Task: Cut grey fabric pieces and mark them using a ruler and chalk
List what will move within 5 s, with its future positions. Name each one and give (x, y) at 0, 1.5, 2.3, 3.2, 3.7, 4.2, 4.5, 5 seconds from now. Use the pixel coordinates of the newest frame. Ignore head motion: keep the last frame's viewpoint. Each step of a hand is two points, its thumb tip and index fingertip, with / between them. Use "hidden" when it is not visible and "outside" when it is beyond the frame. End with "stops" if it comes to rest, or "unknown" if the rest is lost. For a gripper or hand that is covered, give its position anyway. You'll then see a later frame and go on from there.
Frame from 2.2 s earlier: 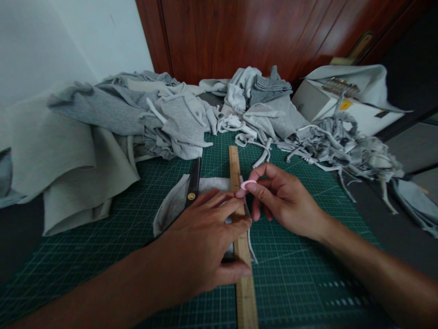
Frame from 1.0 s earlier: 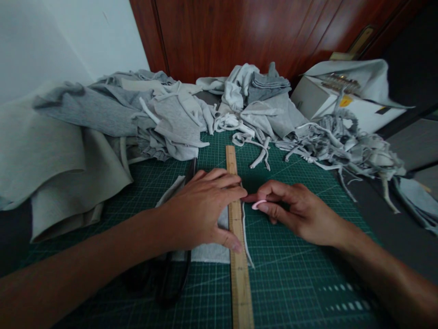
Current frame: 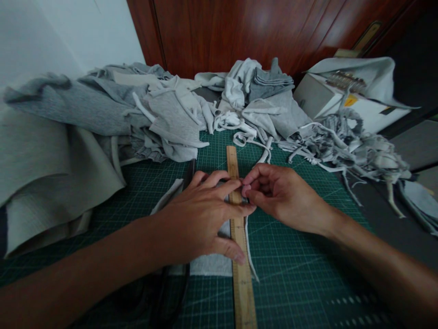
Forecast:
wooden ruler: (238, 230) (239, 234) (239, 240) stops
pink tailor's chalk: (246, 190) (245, 195) (245, 198) (258, 181) (264, 238) (260, 216) (257, 212) (252, 209)
left hand: (247, 264)/(255, 212) (246, 262)/(256, 218) (248, 265)/(252, 224) (249, 269)/(258, 216) (250, 263)/(251, 189) (250, 266)/(250, 202) stops
right hand: (244, 195)/(244, 190) (241, 197)/(245, 196) (246, 200)/(246, 199) (252, 185)/(260, 179) (266, 243)/(267, 240) (255, 219)/(264, 224) (251, 213)/(255, 209) (249, 212)/(246, 218)

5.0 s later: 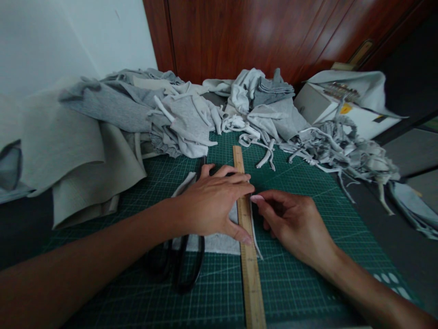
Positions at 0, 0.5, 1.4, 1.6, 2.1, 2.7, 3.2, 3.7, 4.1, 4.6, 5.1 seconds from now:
pink tailor's chalk: (257, 198) (253, 197) (252, 199) (254, 209) (254, 211) (256, 232) (260, 250) (269, 265) (267, 272) (270, 261) (271, 256)
left hand: (258, 243)/(253, 195) (258, 246)/(254, 196) (258, 245)/(250, 198) (257, 241)/(252, 194) (254, 237)/(254, 192) (255, 238)/(253, 190) (255, 242)/(254, 192) (252, 238)/(254, 191) (255, 237)/(254, 189) (255, 239)/(253, 193) (256, 238)/(248, 220)
right hand: (254, 200)/(251, 206) (252, 198)/(253, 199) (250, 199)/(253, 205) (253, 209)/(255, 217) (253, 211)/(256, 216) (258, 232)/(261, 244) (261, 253)/(265, 271) (280, 264)/(254, 250) (279, 270)/(266, 272) (286, 262)/(269, 265) (282, 262)/(259, 234)

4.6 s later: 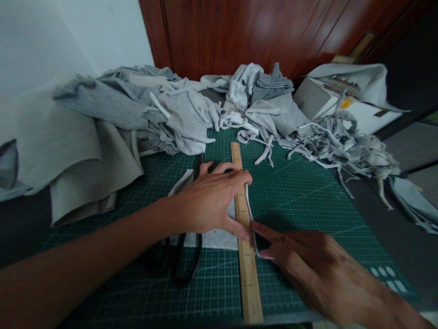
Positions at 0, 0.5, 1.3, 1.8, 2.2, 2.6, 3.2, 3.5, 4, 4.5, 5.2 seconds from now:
pink tailor's chalk: (267, 256) (268, 251) (260, 219) (255, 220) (254, 218) (253, 215) (254, 225) (255, 242) (255, 239) (255, 244) (276, 221)
left hand: (252, 234)/(251, 189) (253, 234)/(245, 216) (247, 242)/(247, 218) (248, 242)/(248, 218) (247, 243)/(247, 219) (247, 242)/(248, 216) (251, 238)/(249, 214) (246, 241)/(250, 215) (252, 237)/(249, 214) (247, 240)/(249, 215) (247, 242)/(250, 214)
right hand: (282, 257)/(266, 260) (278, 257)/(256, 230) (260, 222)/(258, 224) (256, 224)/(256, 231) (255, 217)/(255, 225) (255, 218)/(254, 226) (254, 226)/(257, 238) (258, 243)/(263, 257) (258, 237)/(259, 247) (258, 241)/(261, 256) (267, 221)/(272, 219)

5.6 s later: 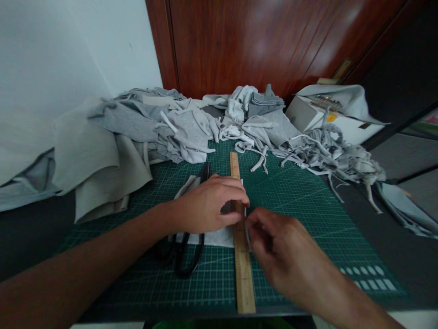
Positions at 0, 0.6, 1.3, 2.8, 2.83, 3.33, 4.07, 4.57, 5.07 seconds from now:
wooden ruler: (240, 226) (242, 203) (282, 170) (284, 175) stops
black tailor's scissors: (190, 235) (190, 235) (195, 219) (212, 189) (212, 188) (214, 183) (216, 179) (212, 178) (200, 170)
square grey fabric piece: (217, 234) (217, 234) (208, 206) (220, 204) (220, 204) (216, 200) (216, 206) (218, 203) (214, 211)
left hand: (243, 216)/(246, 215) (219, 210)/(225, 191) (208, 201)/(214, 185) (218, 192)/(214, 191) (218, 191)/(214, 190) (219, 182)/(214, 182) (218, 178)/(216, 176) (219, 171)/(214, 168) (211, 157)/(206, 174)
right hand: (249, 230)/(248, 239) (269, 254)/(271, 271) (299, 201)/(304, 209) (241, 230)/(239, 242) (241, 232)/(239, 243) (218, 229)/(227, 239) (214, 237)/(211, 238) (219, 234)/(203, 222) (214, 243)/(212, 182)

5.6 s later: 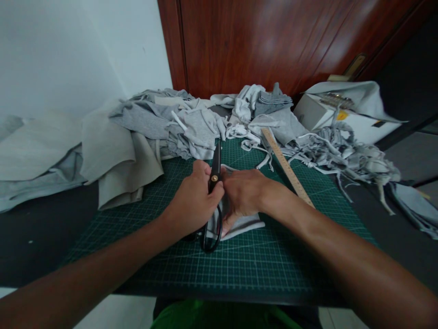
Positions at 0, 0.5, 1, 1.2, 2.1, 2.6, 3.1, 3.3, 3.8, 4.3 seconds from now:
black tailor's scissors: (212, 194) (209, 209) (203, 194) (203, 194) (176, 193) (175, 184) (202, 192) (214, 195) (213, 199) (212, 192)
square grey fabric piece: (224, 206) (230, 203) (240, 203) (239, 202) (222, 200) stops
left hand: (217, 183)/(213, 174) (220, 189)/(235, 180) (242, 194)/(243, 181) (239, 196)/(242, 178) (184, 197)/(199, 180) (180, 186)/(189, 175) unknown
right hand: (221, 235)/(215, 188) (229, 239)/(228, 187) (244, 231)/(246, 174) (241, 235)/(243, 175) (244, 228)/(237, 169) (245, 229)/(232, 167) (246, 229)/(232, 168) (245, 230)/(233, 168) (245, 228)/(235, 169) (244, 231)/(236, 168)

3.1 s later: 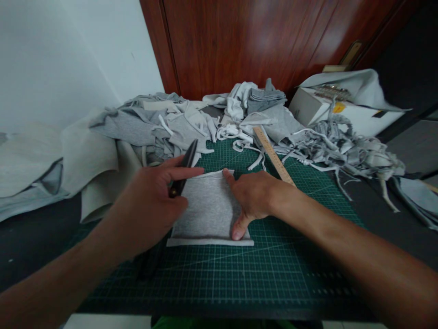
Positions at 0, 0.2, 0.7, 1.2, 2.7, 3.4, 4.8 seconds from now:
black tailor's scissors: (188, 200) (200, 203) (201, 206) (201, 198) stops
square grey fabric piece: (208, 207) (208, 207) (208, 207) (208, 207) (218, 209) (216, 211) (227, 215)
right hand: (236, 236)/(222, 171) (235, 238)/(223, 171) (234, 236)/(225, 173) (233, 239)/(227, 171) (232, 239)/(230, 181) (236, 280)/(228, 253) (248, 265)/(242, 268)

